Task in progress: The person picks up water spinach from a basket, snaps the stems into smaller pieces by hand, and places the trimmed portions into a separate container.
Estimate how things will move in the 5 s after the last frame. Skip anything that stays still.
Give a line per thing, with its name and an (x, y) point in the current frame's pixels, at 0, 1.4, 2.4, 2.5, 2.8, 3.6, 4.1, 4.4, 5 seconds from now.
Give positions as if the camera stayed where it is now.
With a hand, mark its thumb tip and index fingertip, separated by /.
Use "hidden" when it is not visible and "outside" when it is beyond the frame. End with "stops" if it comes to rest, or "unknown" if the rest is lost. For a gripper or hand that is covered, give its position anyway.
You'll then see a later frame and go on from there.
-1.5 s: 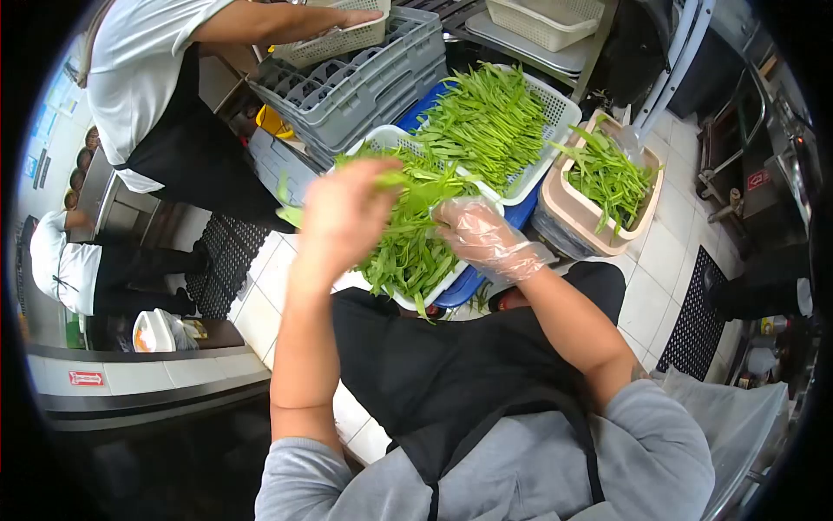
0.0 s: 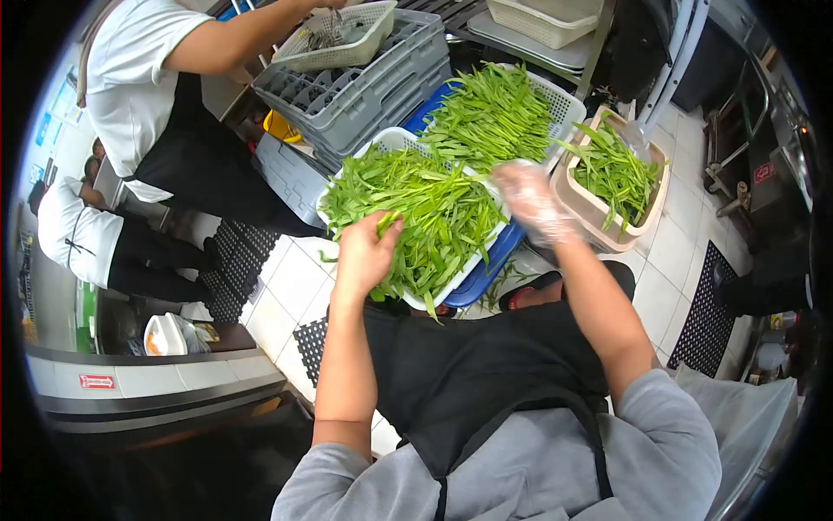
bunch of water spinach stems: (377, 232) (402, 201) (365, 248) (360, 252) (351, 216) (320, 219) (302, 296) (323, 268) (338, 239)
water spinach leaf piece: hidden hidden hidden hidden hidden (445, 162) (602, 103) hidden hidden
left hand: (398, 225)/(394, 216) (436, 203)/(430, 195) (379, 230)/(376, 225) (373, 235)/(371, 229) (368, 204)/(361, 191) (371, 189)/(364, 184) (289, 256)/(289, 250) (323, 234)/(324, 228) (343, 213)/(341, 203)
right hand: (501, 177)/(497, 176) (453, 200)/(455, 193) (436, 189)/(435, 190) (435, 190)/(435, 189) (422, 181)/(421, 173) (455, 166)/(456, 167) (635, 125)/(633, 114) (510, 168)/(501, 155) (439, 171)/(431, 165)

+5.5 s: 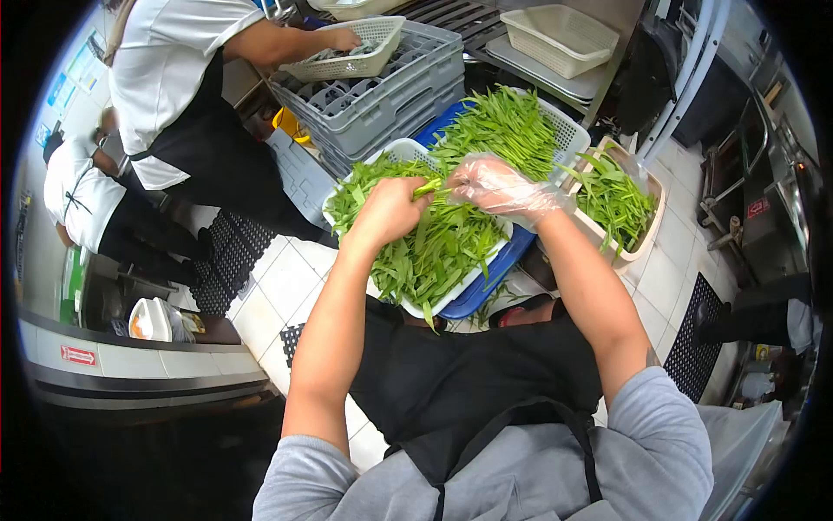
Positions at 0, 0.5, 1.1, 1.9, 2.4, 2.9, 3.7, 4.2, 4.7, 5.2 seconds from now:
bunch of water spinach stems: (401, 198) (356, 204) (330, 279) (376, 179) (344, 186) (411, 198) (332, 271) (352, 236) (394, 178) (398, 178)
left hand: (431, 199)/(428, 192) (392, 199)/(388, 187) (328, 246)/(331, 242) (420, 170)/(419, 154) (379, 173)/(372, 154) (429, 205)/(433, 194) (330, 235)/(332, 232) (365, 220)/(360, 210) (424, 180)/(419, 171) (426, 182)/(420, 173)
right hand: (459, 196)/(454, 188) (502, 184)/(501, 183) (497, 195)/(487, 185) (453, 160)/(440, 150) (467, 188)/(470, 188) (469, 194)/(472, 192) (486, 197)/(475, 192) (446, 173)/(439, 163) (458, 177)/(446, 168) (455, 170)/(458, 172)

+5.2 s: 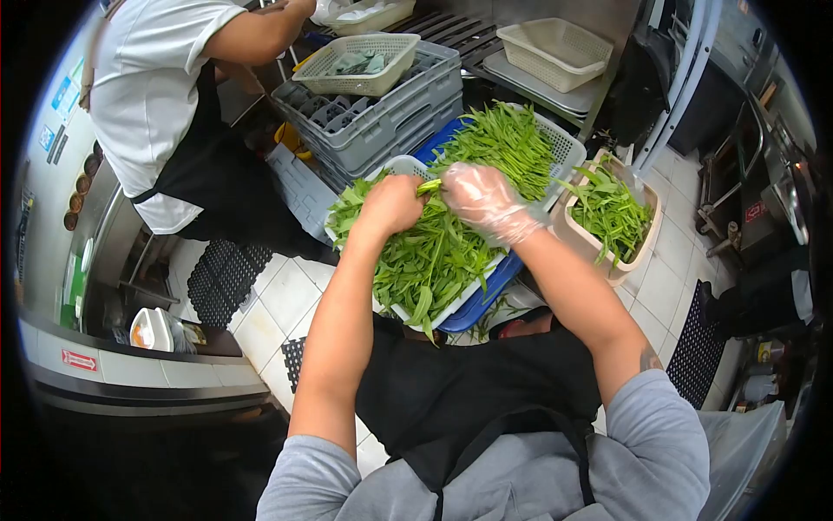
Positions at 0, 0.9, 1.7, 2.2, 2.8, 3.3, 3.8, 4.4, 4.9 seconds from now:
bunch of water spinach stems: (397, 195) (381, 206) (401, 205) (399, 216) (372, 212) (404, 208) (381, 204) (420, 234) (442, 231)
left hand: (425, 199)/(418, 190) (391, 196)/(392, 192) (427, 206)/(424, 196) (437, 223)/(429, 215) (384, 199)/(377, 193) (437, 212)/(434, 200) (405, 200)/(395, 194) (432, 239)/(437, 221) (478, 240)/(479, 227)
right hand: (452, 187)/(456, 189) (548, 195)/(534, 171) (478, 219)/(470, 203) (461, 217)/(461, 208) (473, 193)/(463, 180) (494, 192)/(484, 177) (589, 173)/(589, 161) (482, 225)/(476, 239) (511, 240)/(500, 229)

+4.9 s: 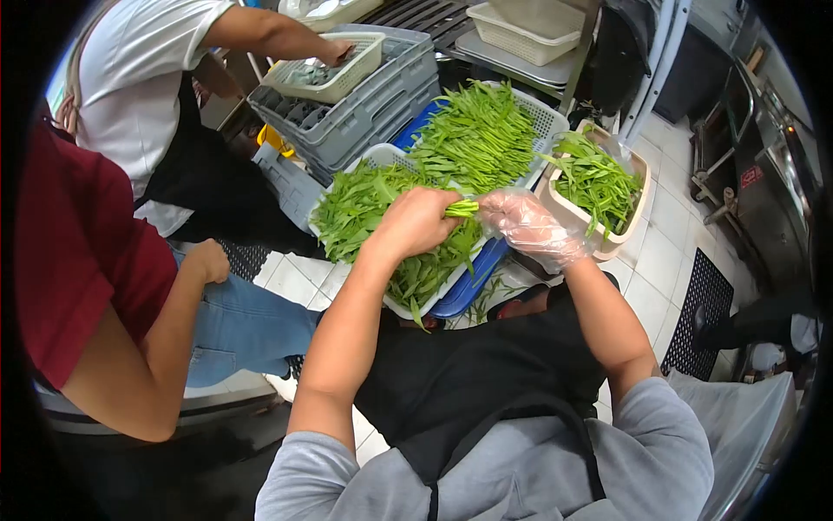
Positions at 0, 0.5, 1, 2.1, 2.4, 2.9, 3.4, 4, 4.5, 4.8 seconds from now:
bunch of water spinach stems: (416, 215) (410, 212) (410, 213) (302, 234) (349, 198) (373, 193) (375, 191) (380, 211) (350, 248) (341, 273)
left hand: (454, 221)/(454, 208) (445, 218)/(442, 209) (428, 220)/(430, 210) (281, 208)/(276, 195) (370, 182)/(365, 171) (402, 195)/(397, 186) (402, 194)/(397, 184) (418, 209)/(419, 202) (373, 235)/(366, 226) (342, 266)/(340, 260)
right hand: (488, 219)/(477, 207) (484, 209)/(473, 198) (484, 208)/(489, 205) (431, 204)/(430, 198) (437, 187)/(437, 184) (440, 193)/(434, 184) (447, 189)/(439, 182) (455, 204)/(457, 203) (596, 138)/(595, 134) (527, 168)/(524, 150)

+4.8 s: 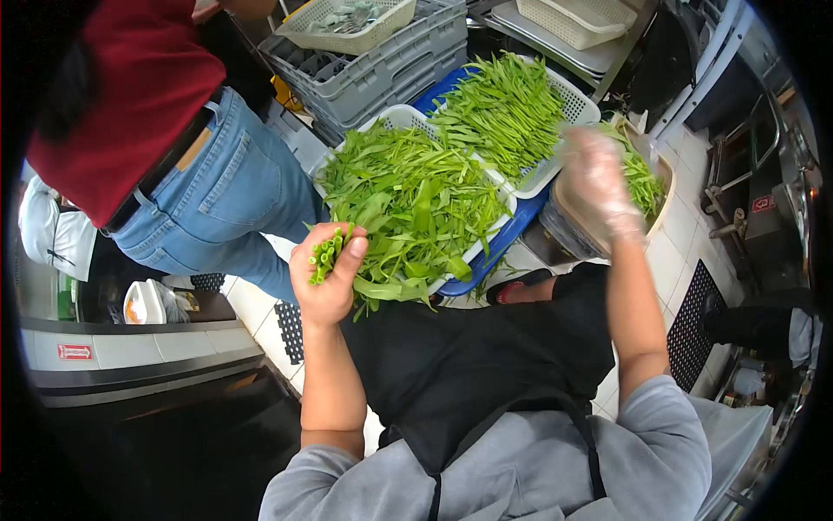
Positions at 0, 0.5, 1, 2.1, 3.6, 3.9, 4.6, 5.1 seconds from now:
bunch of water spinach stems: (358, 247) (358, 214) (349, 147) (404, 210) (333, 156) (372, 146) (385, 159) (381, 198)
left hand: (360, 240)/(357, 232) (348, 184)/(343, 178) (326, 96)/(329, 95) (436, 222)/(433, 210) (356, 137)/(348, 123) (407, 146)/(402, 135) (424, 175)/(430, 157) (442, 214)/(426, 202)
right hand: (568, 155)/(566, 135) (443, 250)/(413, 226) (441, 234)/(436, 236) (512, 202)/(513, 194) (450, 105)/(438, 97) (472, 134)/(466, 126) (476, 166)/(466, 154) (499, 201)/(499, 197)

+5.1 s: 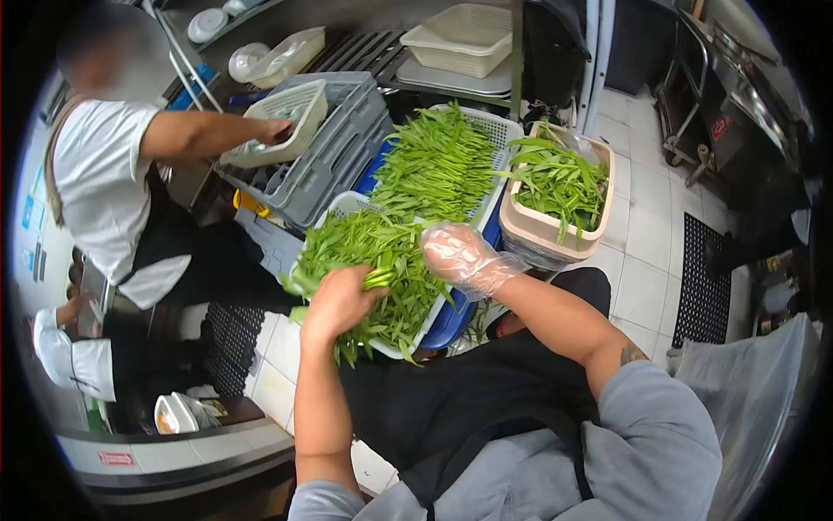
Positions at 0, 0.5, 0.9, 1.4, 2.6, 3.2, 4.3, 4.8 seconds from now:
bunch of water spinach stems: (336, 289) (351, 88) (439, 150) (428, 157) stops
leafy water spinach stalk: hidden hidden hidden hidden (368, 238) (350, 267) (340, 224) (350, 223)
left hand: (382, 289)/(368, 283) (391, 97)/(396, 77) (465, 173)/(452, 143) (376, 198)/(357, 167) (367, 246)/(366, 235) (365, 265)/(360, 267) (349, 222)/(346, 219) (361, 223)/(357, 208)
right hand: (436, 258)/(435, 255) (453, 266)/(450, 269) (485, 234)/(480, 231) (579, 146)/(581, 133) (401, 226)/(377, 211) (455, 223)/(456, 219) (537, 278)/(537, 260) (373, 216)/(373, 211)

